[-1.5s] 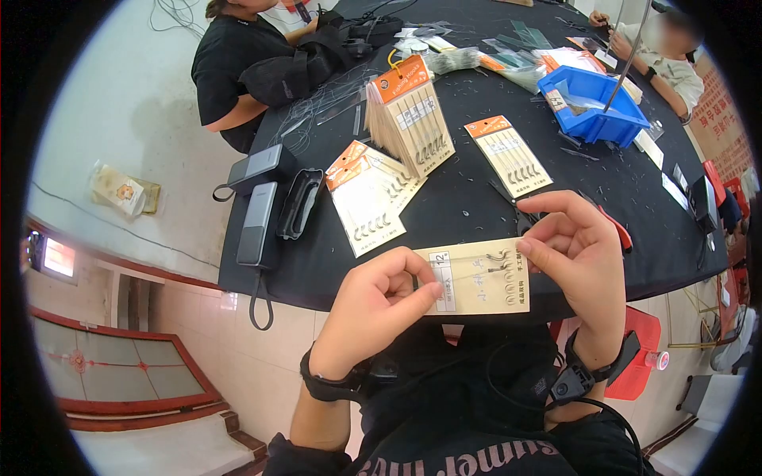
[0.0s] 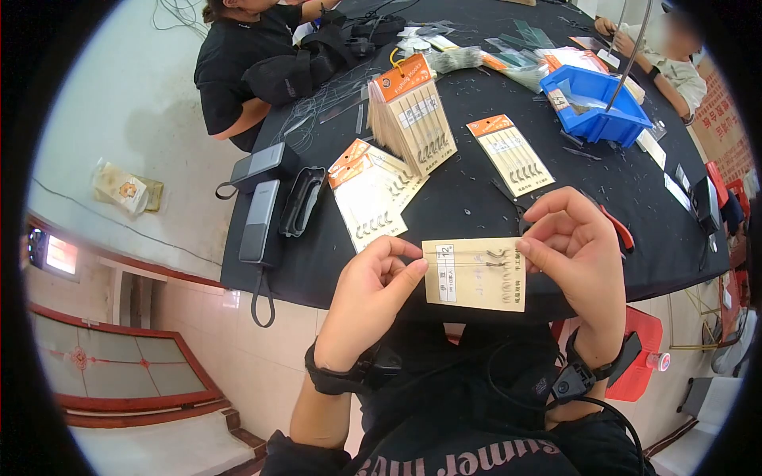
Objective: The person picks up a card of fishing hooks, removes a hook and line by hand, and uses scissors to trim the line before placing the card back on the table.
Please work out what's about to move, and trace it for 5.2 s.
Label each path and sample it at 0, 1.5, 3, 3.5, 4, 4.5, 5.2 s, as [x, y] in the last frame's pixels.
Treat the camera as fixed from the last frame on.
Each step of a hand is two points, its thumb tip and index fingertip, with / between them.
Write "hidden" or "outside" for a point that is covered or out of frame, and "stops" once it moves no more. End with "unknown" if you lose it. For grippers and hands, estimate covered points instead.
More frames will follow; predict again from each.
beige fishing hook card with white label: [474, 274] [483, 269] [446, 252] [434, 209] [432, 209] [432, 207] [442, 206]
left hand: [425, 265]/[419, 255] [423, 266]/[424, 271] [410, 249]/[426, 218] [451, 233]/[437, 204] [459, 225]/[435, 201] [447, 224]/[436, 199] [448, 229]/[439, 197]
right hand: [521, 244]/[530, 216] [535, 232]/[544, 208] [496, 240]/[496, 216] [492, 224]/[500, 216] [486, 231]/[494, 219] [485, 231]/[493, 219] [499, 227]/[505, 213]

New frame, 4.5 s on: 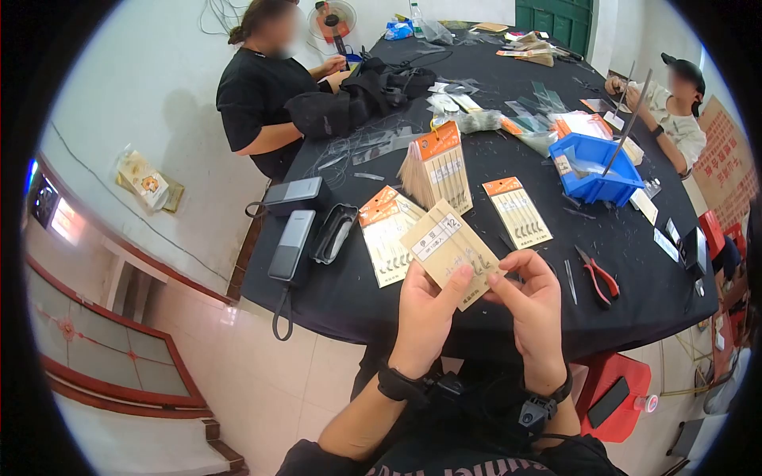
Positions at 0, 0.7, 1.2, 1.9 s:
beige fishing hook card with white label: [452, 252] [460, 252] [467, 257] [512, 272]
left hand: [464, 266]/[455, 246] [465, 271]/[459, 245] [459, 282]/[468, 275] [492, 285]/[504, 273]
right hand: [493, 274]/[500, 266] [504, 272]/[509, 261] [507, 276]/[513, 253] [547, 258]/[541, 207]

